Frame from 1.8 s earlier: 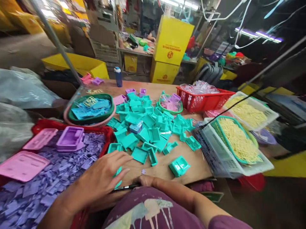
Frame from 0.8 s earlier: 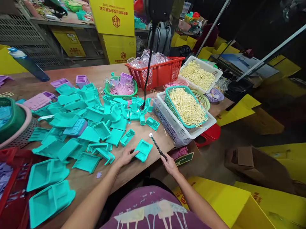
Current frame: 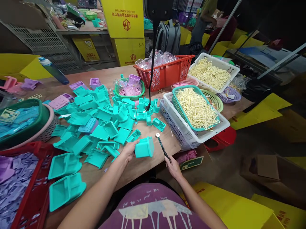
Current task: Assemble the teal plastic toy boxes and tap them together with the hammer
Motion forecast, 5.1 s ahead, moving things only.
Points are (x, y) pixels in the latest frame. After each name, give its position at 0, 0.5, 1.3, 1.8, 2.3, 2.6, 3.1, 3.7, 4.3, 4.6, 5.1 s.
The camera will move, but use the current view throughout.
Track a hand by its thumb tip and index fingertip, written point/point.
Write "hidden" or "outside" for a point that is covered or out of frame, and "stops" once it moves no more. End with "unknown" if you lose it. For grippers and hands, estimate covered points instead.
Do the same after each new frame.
small hammer with black handle: (163, 148) (163, 153) (157, 156) (169, 147) (159, 150) (161, 153) (156, 146) (153, 148) (158, 156) (154, 152) (150, 147)
assembled teal toy box: (144, 148) (145, 139) (145, 139) (141, 141) (143, 141) (142, 143) (121, 146) (133, 155) (138, 154) (100, 168) outside
left hand: (142, 139)/(141, 141) (144, 142)/(144, 143) (144, 142)/(144, 142) (140, 140)/(140, 143) (141, 142)/(139, 148) (141, 142)/(138, 147) (110, 148)/(118, 143) (130, 156)/(131, 156) (135, 153)/(134, 156) unknown
right hand: (165, 157)/(167, 163) (170, 164)/(167, 162) (165, 165)/(166, 168) (176, 162)/(172, 166) (167, 163)/(166, 166) (169, 161)/(169, 166) (161, 154)/(162, 156) (159, 158)/(160, 163) (163, 164)/(164, 164) unknown

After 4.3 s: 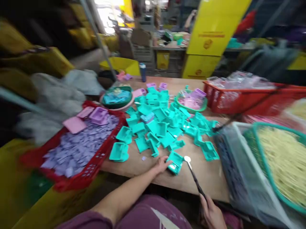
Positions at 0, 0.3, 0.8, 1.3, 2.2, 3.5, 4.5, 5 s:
small hammer with black handle: (196, 179) (192, 172) (187, 163) stops
assembled teal toy box: (175, 162) (143, 152) (92, 135) (111, 136) (118, 130) (121, 129) stops
teal toy box half: hidden hidden hidden hidden hidden (149, 130) (199, 161) (197, 170)

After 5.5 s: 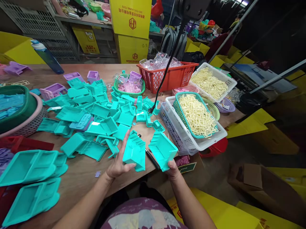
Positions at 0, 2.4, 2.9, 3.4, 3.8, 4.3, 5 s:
teal toy box half: (134, 151) (138, 155) (137, 158) (136, 159) (137, 156) (147, 168) (138, 157)
teal toy box half: (163, 150) hidden (149, 158) (149, 160) (149, 157) (155, 174) (150, 158)
left hand: (136, 162)/(128, 134) (136, 151)/(135, 135) (133, 156)/(137, 138) (135, 157)/(140, 141) (135, 156)/(140, 143) (155, 183)/(151, 157) (143, 176)/(139, 141)

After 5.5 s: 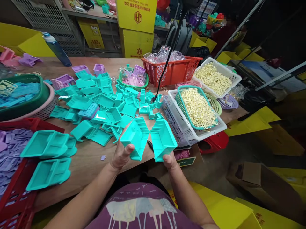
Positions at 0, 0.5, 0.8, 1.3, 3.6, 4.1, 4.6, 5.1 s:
teal toy box half: (135, 138) (137, 140) (138, 139) (144, 141) (138, 144) (138, 145) (138, 142) (138, 138)
teal toy box half: (163, 139) (159, 141) (156, 143) (159, 142) (152, 144) (152, 145) (150, 143) (151, 140)
left hand: (131, 144)/(134, 123) (141, 152)/(136, 121) (144, 154)/(137, 122) (152, 161)/(139, 124) (132, 146)/(141, 131) (133, 147)/(139, 132) unknown

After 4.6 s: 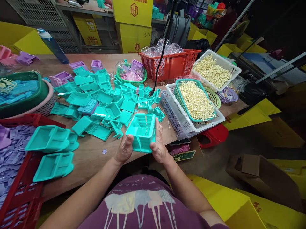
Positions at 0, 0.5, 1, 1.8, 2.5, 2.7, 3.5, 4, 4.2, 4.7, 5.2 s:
teal toy box half: (135, 132) (136, 129) (144, 129) (148, 127) (150, 129) (150, 129) (147, 122) (148, 127) (147, 124) (144, 130) (138, 130)
teal toy box half: (148, 133) (148, 130) (150, 137) (150, 134) (153, 137) (153, 137) (150, 130) (150, 134) (148, 131) (148, 129) (142, 127)
right hand: (151, 146)/(155, 119) (148, 144)/(158, 118) (158, 130)/(154, 114) (156, 130)/(154, 115) (161, 129)/(156, 117) (161, 129)/(156, 117) (174, 120)/(163, 110) (152, 118)/(146, 121) (157, 114)/(147, 118) (140, 128)/(140, 118) (146, 124)/(145, 116)

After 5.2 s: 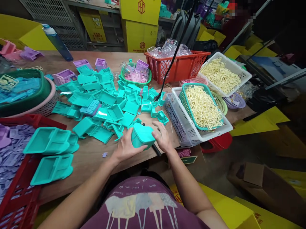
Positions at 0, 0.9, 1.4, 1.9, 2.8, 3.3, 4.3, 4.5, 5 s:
small hammer with black handle: (156, 149) (156, 149) (156, 149) (156, 149) (156, 149) (156, 149) (156, 149) (155, 139) (176, 144)
teal toy box half: (142, 137) (140, 135) (141, 144) (133, 167) (151, 169) (158, 175) (138, 141) (144, 141) (142, 142)
teal toy box half: (146, 134) (142, 140) (147, 146) (144, 167) (160, 174) (165, 182) (138, 146) (144, 147) (143, 148)
left hand: (147, 145)/(138, 131) (143, 146)/(137, 130) (148, 147)/(145, 130) (139, 147)/(138, 152) (159, 172)/(155, 154) (168, 171)/(157, 151) (133, 151)/(136, 141) (141, 150)/(144, 142) (139, 151)/(142, 144)
right hand: (151, 132)/(150, 122) (136, 142)/(140, 126) (148, 131)/(142, 130) (143, 139)/(144, 147) (155, 150)/(146, 146) (162, 149)/(153, 153) (146, 146)/(147, 143) (156, 145)/(155, 137) (173, 150)/(168, 149)

